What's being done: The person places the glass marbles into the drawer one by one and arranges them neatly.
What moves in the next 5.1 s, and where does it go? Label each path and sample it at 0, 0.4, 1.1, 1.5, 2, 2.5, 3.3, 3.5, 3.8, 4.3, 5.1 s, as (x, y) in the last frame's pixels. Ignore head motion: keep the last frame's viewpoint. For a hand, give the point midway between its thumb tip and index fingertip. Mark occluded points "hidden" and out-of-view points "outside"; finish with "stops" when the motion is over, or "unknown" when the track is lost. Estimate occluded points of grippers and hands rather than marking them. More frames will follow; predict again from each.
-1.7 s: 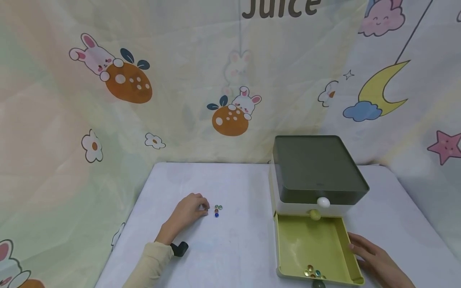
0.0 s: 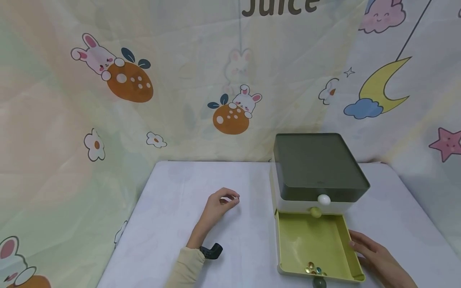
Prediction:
amber glass marble: (238, 198) (256, 206) (296, 230) (314, 238) (317, 239) (311, 243) hidden hidden hidden hidden hidden
left hand: (241, 200) (260, 207) (300, 231) (317, 241) (321, 243) (315, 246) (311, 248) (311, 248) (314, 246) (307, 233) (275, 205)

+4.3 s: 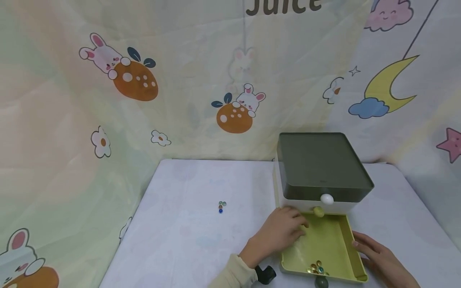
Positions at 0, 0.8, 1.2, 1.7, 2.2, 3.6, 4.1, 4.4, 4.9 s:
pale green glass marble: (224, 203) (224, 203) (224, 203) (224, 203) (224, 203) (226, 204) (226, 202) (233, 199) (262, 204)
left hand: (310, 232) (277, 204) (256, 196) (229, 195) (228, 199) (230, 206) (230, 204) (237, 201) (265, 206)

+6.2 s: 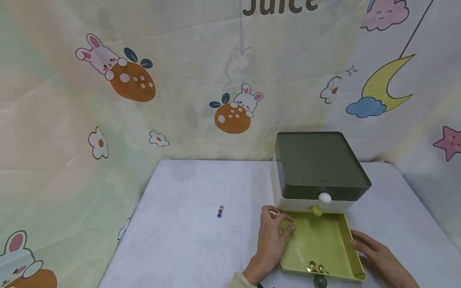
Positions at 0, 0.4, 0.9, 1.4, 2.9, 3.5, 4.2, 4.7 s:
pale green glass marble: (293, 224) (295, 226) (296, 231) (296, 233) (326, 265) (326, 265) hidden hidden
left hand: (297, 227) (299, 229) (301, 233) (299, 236) (266, 221) (235, 213) (225, 217) (224, 215)

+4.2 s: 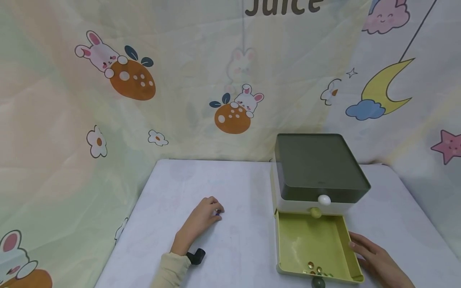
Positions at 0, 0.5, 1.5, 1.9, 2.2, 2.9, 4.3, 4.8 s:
red glass marble: (218, 211) (219, 211) (224, 211) (233, 208) (253, 211) (297, 224) hidden hidden
left hand: (224, 218) (223, 216) (225, 213) (234, 211) (254, 214) (300, 227) (322, 253) (317, 254)

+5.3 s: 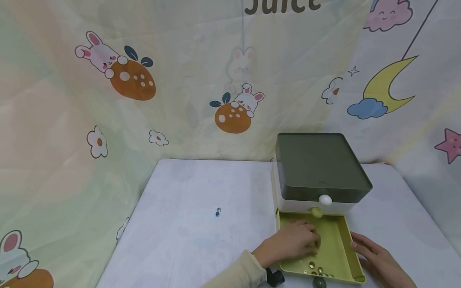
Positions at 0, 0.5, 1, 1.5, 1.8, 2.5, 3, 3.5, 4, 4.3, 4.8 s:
left hand: (321, 254) (314, 252) (299, 243) (268, 226) (252, 218) (226, 210) (222, 213) (221, 214) (221, 214) (221, 213) (226, 211)

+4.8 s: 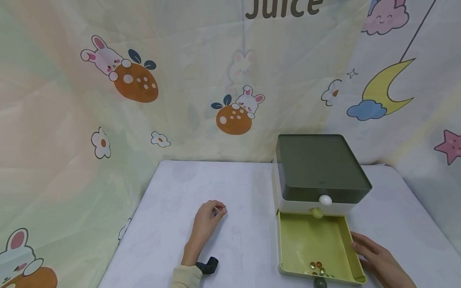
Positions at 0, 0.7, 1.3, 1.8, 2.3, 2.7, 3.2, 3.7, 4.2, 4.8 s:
clear glass marble: (225, 209) (248, 209) (276, 218) (302, 234) (318, 244) (318, 244) hidden hidden hidden (314, 261)
left hand: (227, 211) (251, 211) (279, 221) (305, 238) (321, 248) (321, 248) (316, 251) (314, 256) (318, 253) (312, 244)

